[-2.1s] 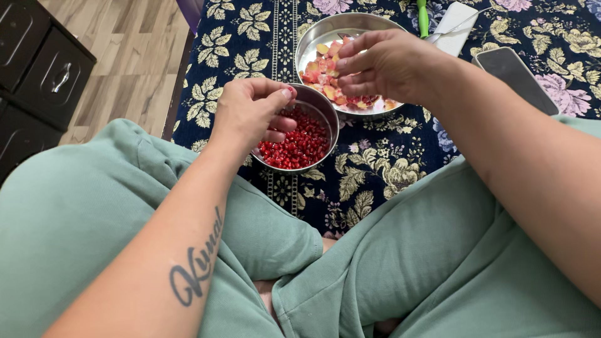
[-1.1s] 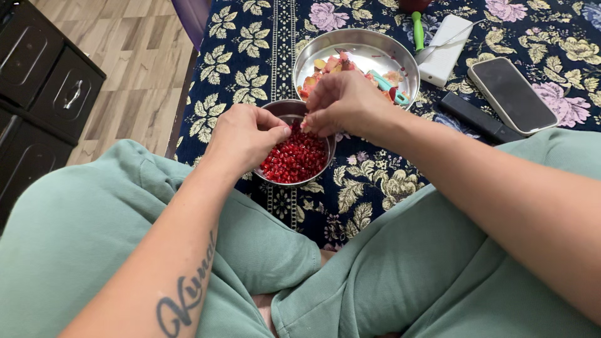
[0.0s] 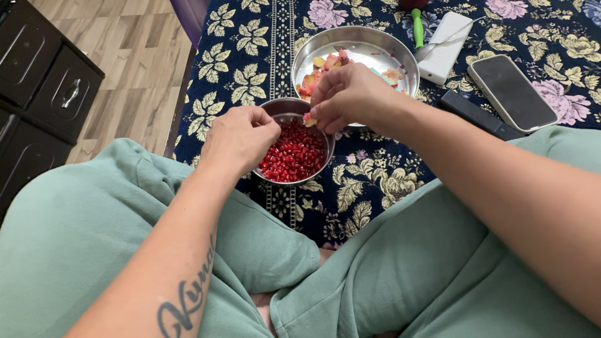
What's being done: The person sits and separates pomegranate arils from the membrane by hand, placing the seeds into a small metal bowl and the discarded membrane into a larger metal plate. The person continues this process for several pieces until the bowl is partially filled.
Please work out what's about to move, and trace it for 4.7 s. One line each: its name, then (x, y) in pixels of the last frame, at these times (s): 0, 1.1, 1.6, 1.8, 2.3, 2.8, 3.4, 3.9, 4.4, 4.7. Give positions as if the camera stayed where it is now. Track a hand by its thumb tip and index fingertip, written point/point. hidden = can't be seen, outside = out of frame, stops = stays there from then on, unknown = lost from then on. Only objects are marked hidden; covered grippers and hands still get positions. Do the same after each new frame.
small pomegranate rind scrap: (309, 119) (327, 117) hidden hidden hidden hidden hidden hidden hidden hidden
pomegranate chunk with arils: hidden hidden (363, 104) (356, 104) (331, 93) (293, 119) (277, 113) (275, 127) (257, 124) (306, 111)
broken pomegranate segment: hidden hidden hidden hidden hidden hidden (310, 100) (308, 110) (313, 100) (364, 102)
left hand: (273, 130)/(272, 131) (283, 138)/(276, 132) (328, 95)/(322, 87) (327, 92)/(318, 84) (333, 103)/(312, 77) (304, 128)/(302, 111) (278, 108)/(276, 101) (275, 110)/(276, 108) (271, 115)/(259, 104) (319, 100)/(316, 88)
right hand: (315, 114)/(314, 107) (334, 108)/(331, 103) (375, 101)/(383, 88) (361, 124)/(362, 99) (346, 110)/(343, 85) (309, 103)/(303, 116) (318, 93)/(306, 103) (313, 99)/(301, 106) (311, 105)/(308, 96) (391, 43)/(386, 45)

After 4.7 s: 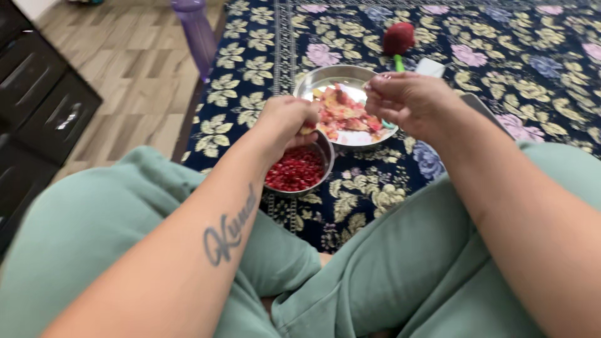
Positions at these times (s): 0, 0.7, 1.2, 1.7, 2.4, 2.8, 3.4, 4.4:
pomegranate chunk with arils: (306, 127) (328, 118) (303, 132) (301, 136) (296, 129) (303, 131) (301, 128) (304, 126)
left hand: (318, 118)/(315, 108) (325, 137)/(323, 124) (292, 139)/(300, 137) (294, 134)/(300, 132) (288, 131)/(289, 126) (295, 129)/(297, 129) (289, 124)/(296, 121) (294, 122)/(298, 124)
right hand: (377, 77)/(374, 79) (330, 121)/(330, 117) (307, 134)/(307, 131) (306, 137)/(307, 131) (316, 124)/(313, 124) (308, 131)/(303, 125) (311, 125)/(304, 122) (314, 120)/(307, 121)

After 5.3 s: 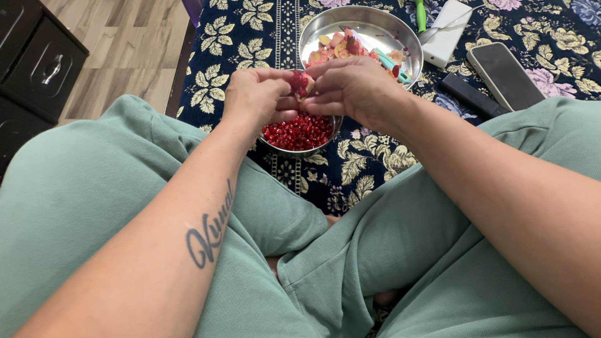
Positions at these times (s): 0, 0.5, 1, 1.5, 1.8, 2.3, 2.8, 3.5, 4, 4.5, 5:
pomegranate chunk with arils: (301, 84) (304, 86) (308, 77) (308, 80) (311, 76) (331, 80) (333, 77) (291, 109) (296, 94) (298, 94) (297, 98)
left hand: (286, 83)/(295, 77) (286, 77)/(294, 74) (300, 86)/(303, 79) (291, 86)/(299, 78) (297, 84)/(301, 77) (290, 99)/(296, 90) (314, 72)/(324, 55) (284, 103)/(280, 101) (291, 100)/(294, 94) (292, 99)/(297, 91) (289, 99)/(293, 95)
right hand: (319, 80)/(305, 74) (316, 85)/(313, 76) (320, 73)/(315, 72) (321, 78)/(319, 75) (323, 72)/(318, 71) (339, 78)/(339, 77) (346, 77)/(343, 70) (299, 102)/(296, 103) (306, 94)/(300, 89) (306, 90)/(301, 89) (308, 93)/(300, 94)

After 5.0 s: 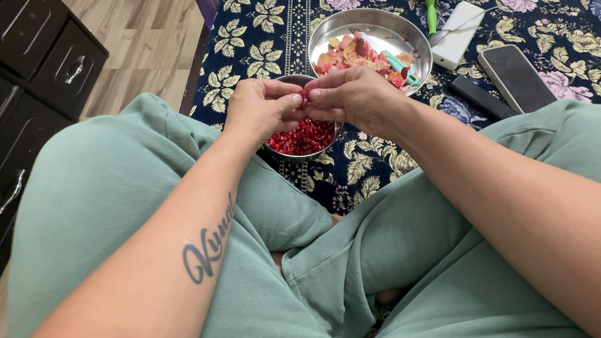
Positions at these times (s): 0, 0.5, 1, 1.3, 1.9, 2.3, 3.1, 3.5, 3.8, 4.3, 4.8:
pomegranate chunk with arils: (304, 97) (306, 95) (309, 94) (306, 92) (311, 92) (312, 91) (311, 89) (312, 88) stops
left hand: (297, 98)/(301, 94) (296, 94)/(300, 85) (296, 93)/(299, 83) (309, 105)/(307, 91) (306, 101)/(305, 87) (303, 87)/(308, 84) (300, 95)/(305, 81) (307, 90)/(304, 86) (308, 90)/(306, 82) (300, 89)/(302, 82) (301, 87)/(300, 86)
right hand: (315, 91)/(308, 93) (315, 89)/(306, 86) (317, 87)/(311, 82) (315, 87)/(310, 86) (319, 85)/(320, 85) (321, 83)/(318, 84) stops

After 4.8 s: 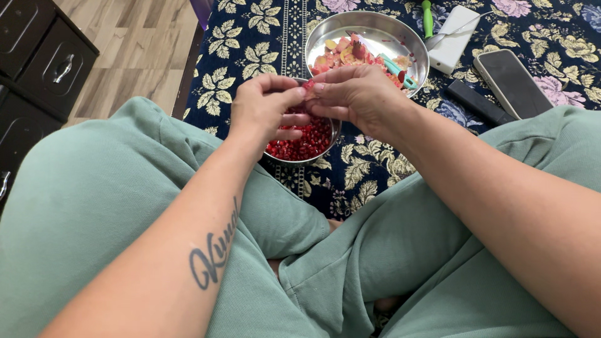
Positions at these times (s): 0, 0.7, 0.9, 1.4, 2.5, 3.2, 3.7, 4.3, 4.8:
left hand: (297, 92)/(296, 90) (301, 94)/(303, 85) (304, 96)/(304, 88) (301, 89)/(302, 86) (294, 94)/(298, 92) (294, 91)/(294, 92) (297, 97)/(292, 93) (299, 88)/(295, 85) (300, 90)/(298, 72)
right hand: (319, 85)/(314, 84) (325, 84)/(320, 86) (324, 83)/(320, 86) (324, 82)/(319, 87) (316, 88)/(311, 89) (310, 94)/(308, 88) (310, 88)/(309, 84) (310, 94)/(311, 86) (313, 88)/(317, 84)

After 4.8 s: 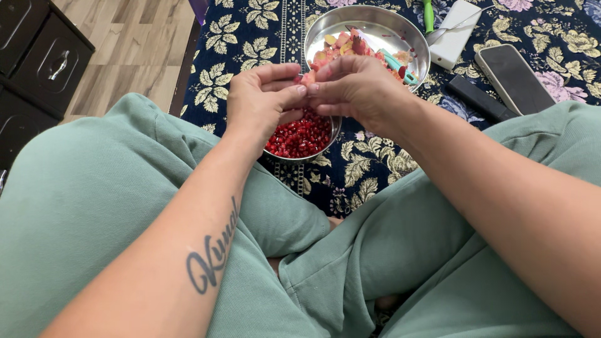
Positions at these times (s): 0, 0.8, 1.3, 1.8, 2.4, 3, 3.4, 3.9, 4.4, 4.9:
pomegranate chunk with arils: (306, 82) (314, 87) (307, 86) (305, 90) (316, 85) (312, 86) (311, 82) (311, 81) (308, 90) (383, 59)
left hand: (301, 87)/(299, 69) (306, 91)/(309, 84) (294, 79)/(302, 83) (296, 80)/(301, 82) (307, 90)/(309, 76) (305, 92)/(303, 81) (298, 82)/(302, 78) (299, 91)/(302, 76) (286, 75)/(290, 76) (293, 98)/(293, 84)
right hand: (314, 85)/(318, 81) (319, 88)/(319, 85) (318, 86)/(318, 83) (311, 98)/(311, 88) (323, 82)/(321, 81) (318, 90)/(320, 84) (322, 80)/(322, 73) (322, 79)/(324, 72) (315, 95)/(316, 87) (393, 55)/(392, 44)

